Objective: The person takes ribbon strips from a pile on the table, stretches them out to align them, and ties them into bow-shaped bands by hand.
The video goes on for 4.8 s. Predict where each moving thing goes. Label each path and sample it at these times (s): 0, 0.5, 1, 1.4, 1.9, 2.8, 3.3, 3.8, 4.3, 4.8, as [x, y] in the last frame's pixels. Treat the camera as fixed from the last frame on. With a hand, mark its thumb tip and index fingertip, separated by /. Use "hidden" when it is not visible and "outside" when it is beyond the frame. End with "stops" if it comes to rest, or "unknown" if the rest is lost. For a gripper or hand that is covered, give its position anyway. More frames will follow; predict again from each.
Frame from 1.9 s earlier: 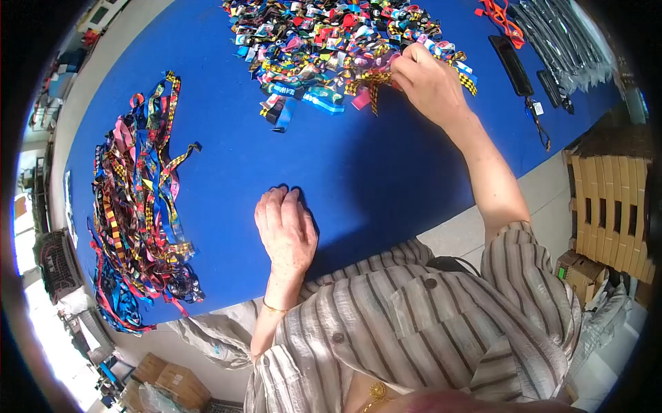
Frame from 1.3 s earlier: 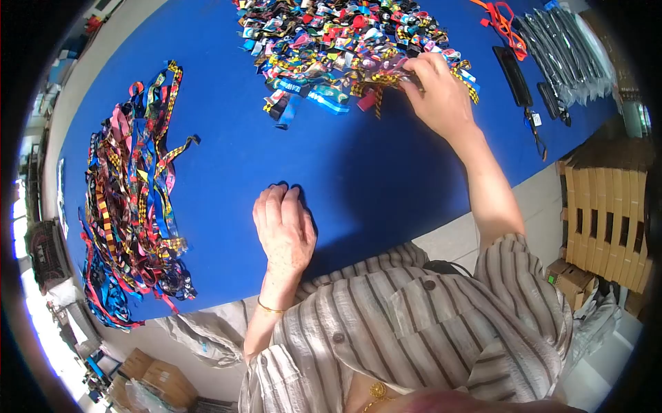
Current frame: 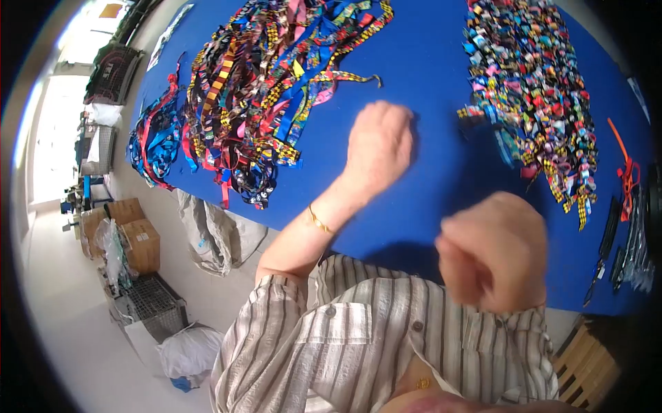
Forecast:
blue ribbon with colorful print: hidden hidden hidden hidden hidden [311, 57] [383, 80] [390, 89] stops
left hand: [400, 126]/[406, 117] [354, 79]/[354, 76] [350, 77]/[352, 77] [353, 80]/[353, 78] [323, 67]/[323, 63] [314, 72]/[310, 70] [390, 103]/[392, 97] [400, 115]/[398, 111] stops
right hand: [434, 236]/[452, 228] [358, 193]/[368, 188] stops

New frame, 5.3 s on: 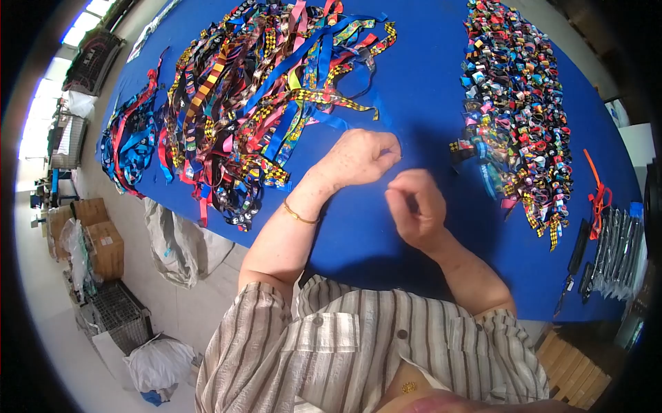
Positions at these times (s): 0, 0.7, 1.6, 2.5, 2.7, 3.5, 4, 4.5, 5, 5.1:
blue ribbon with colorful print: [391, 126] [417, 209] [433, 213] [484, 236] [488, 238] [449, 227] [446, 217] [436, 213] stops
dark patterned ribbon with black tip: [369, 74] [416, 153] [352, 105] [350, 101] stops
left hand: [395, 157]/[394, 155] [400, 195]/[397, 195] [331, 93]/[322, 70] [438, 193]/[441, 189] [439, 205]/[442, 199] [429, 178]/[432, 175] [419, 166]/[418, 158] [419, 169]/[419, 164] [423, 187]/[431, 178] [424, 190]/[433, 183]
right hand: [389, 192]/[394, 184] [432, 220]/[431, 229] [474, 242]/[471, 249] [507, 253]/[499, 260] [514, 252]/[506, 259] [440, 196]/[436, 193] [450, 169]/[433, 167] [438, 177]/[433, 167] [438, 169]/[440, 166] [440, 168]/[442, 164]

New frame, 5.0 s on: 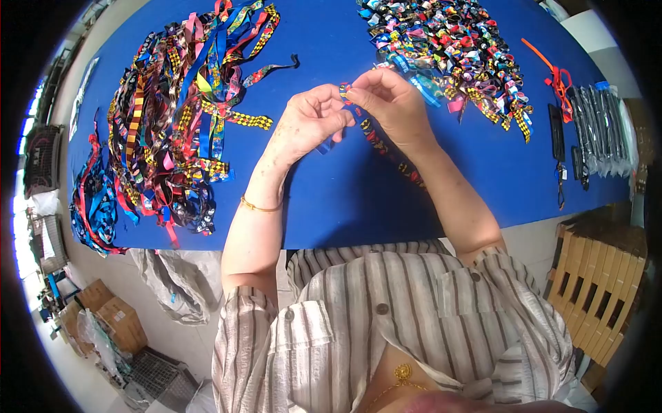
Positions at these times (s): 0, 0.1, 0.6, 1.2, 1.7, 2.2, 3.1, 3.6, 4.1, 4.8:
blue ribbon with colorful print: [369, 131] [372, 131] [372, 129] [366, 125] [371, 125] [372, 127] [370, 123] [338, 100] [332, 99] [316, 102]
left hand: [348, 116]/[353, 105] [349, 118]/[355, 107] [349, 120]/[358, 111] [345, 96]/[353, 94] [355, 112]/[363, 107] [363, 109]/[363, 115] [362, 108]/[360, 109] [321, 81]/[329, 86] [304, 74]/[315, 79] [287, 73]/[295, 82]
right hand: [353, 91]/[354, 88] [355, 89]/[356, 86] [358, 91]/[361, 88] [361, 94]/[370, 85] [366, 89]/[377, 82] [363, 92]/[376, 85] [362, 95]/[361, 95] [351, 112]/[352, 115] [350, 110]/[348, 110] [355, 108]/[354, 101]

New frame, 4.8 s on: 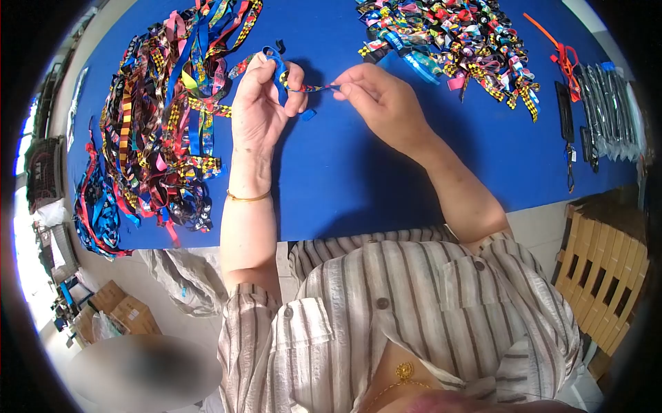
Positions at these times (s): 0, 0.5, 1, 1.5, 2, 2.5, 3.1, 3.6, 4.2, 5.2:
blue ribbon with colorful print: [300, 89] [289, 87] [340, 96] [337, 95] [341, 94] [335, 85] [341, 88] [341, 84] [336, 78] [330, 84]
left hand: [265, 61]/[275, 70] [266, 64]/[281, 66] [332, 86]/[339, 91] [332, 84]/[338, 88] [336, 84]/[341, 90] [329, 78]/[337, 83] [319, 71]/[328, 69] [325, 78]/[335, 78] [300, 64]/[309, 61] [318, 70]/[328, 69]
right hand: [344, 91]/[343, 84] [340, 98]/[344, 94] [351, 83]/[336, 82] [351, 84]/[334, 74] [350, 81]/[347, 79] [344, 90]/[335, 78] [363, 71]/[357, 71] [350, 79]/[342, 85] [367, 64]/[351, 64] [350, 78]/[337, 85]

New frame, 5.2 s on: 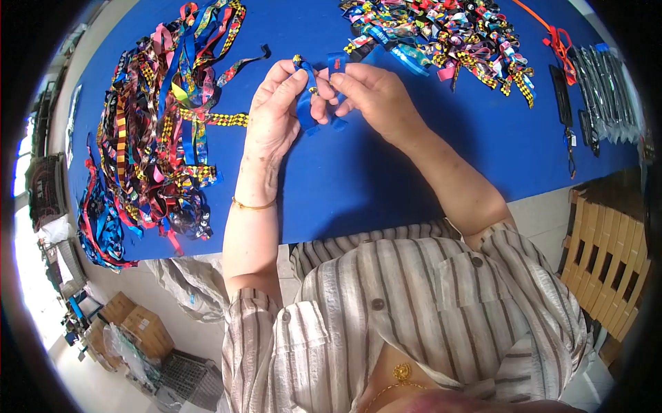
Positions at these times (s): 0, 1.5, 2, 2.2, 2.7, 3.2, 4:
blue ribbon with colorful print: [314, 85] [319, 81] [318, 85] [321, 85] [332, 100] [315, 98] [320, 92]
left hand: [300, 72]/[311, 70] [305, 74]/[315, 67] [311, 84]/[307, 75] [316, 89]/[313, 79] [332, 88]/[324, 88] [313, 83]/[309, 87] [323, 101]/[303, 99]
right hand: [334, 77]/[322, 85] [336, 75]/[330, 70] [329, 89]/[330, 81] [331, 94]/[337, 85] [334, 82]/[333, 85] [331, 92]/[336, 89] [335, 107]/[332, 84]

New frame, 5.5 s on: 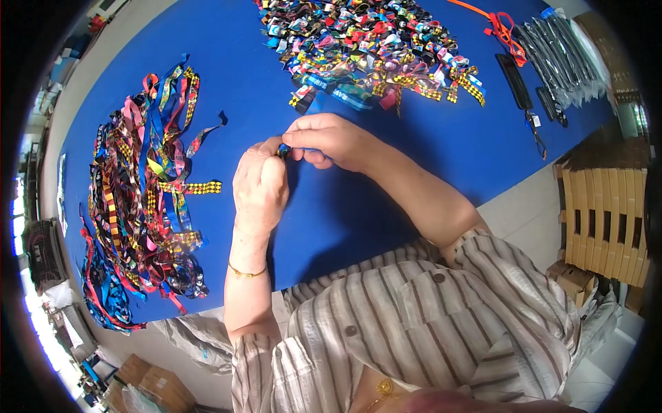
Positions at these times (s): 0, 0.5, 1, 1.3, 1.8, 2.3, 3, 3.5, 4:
blue ribbon with colorful print: [283, 151] [288, 153] [282, 139] [279, 131] [272, 130] [268, 158] [278, 149] [275, 147] [272, 151]
left hand: [277, 158]/[278, 165] [280, 160]/[281, 166] [281, 158]/[279, 164] [281, 150]/[272, 151] [253, 145]/[263, 129] [278, 154]/[278, 142] [273, 155]/[272, 139] [274, 154]/[266, 139] [268, 151]/[267, 140]
right hand: [286, 136]/[291, 150] [292, 143]/[293, 149] [296, 123]/[304, 129] [298, 111]/[304, 110] [291, 121]/[298, 120] [285, 136]/[288, 137] [286, 144]/[285, 144] [285, 138]/[288, 145] [280, 165]/[290, 161]

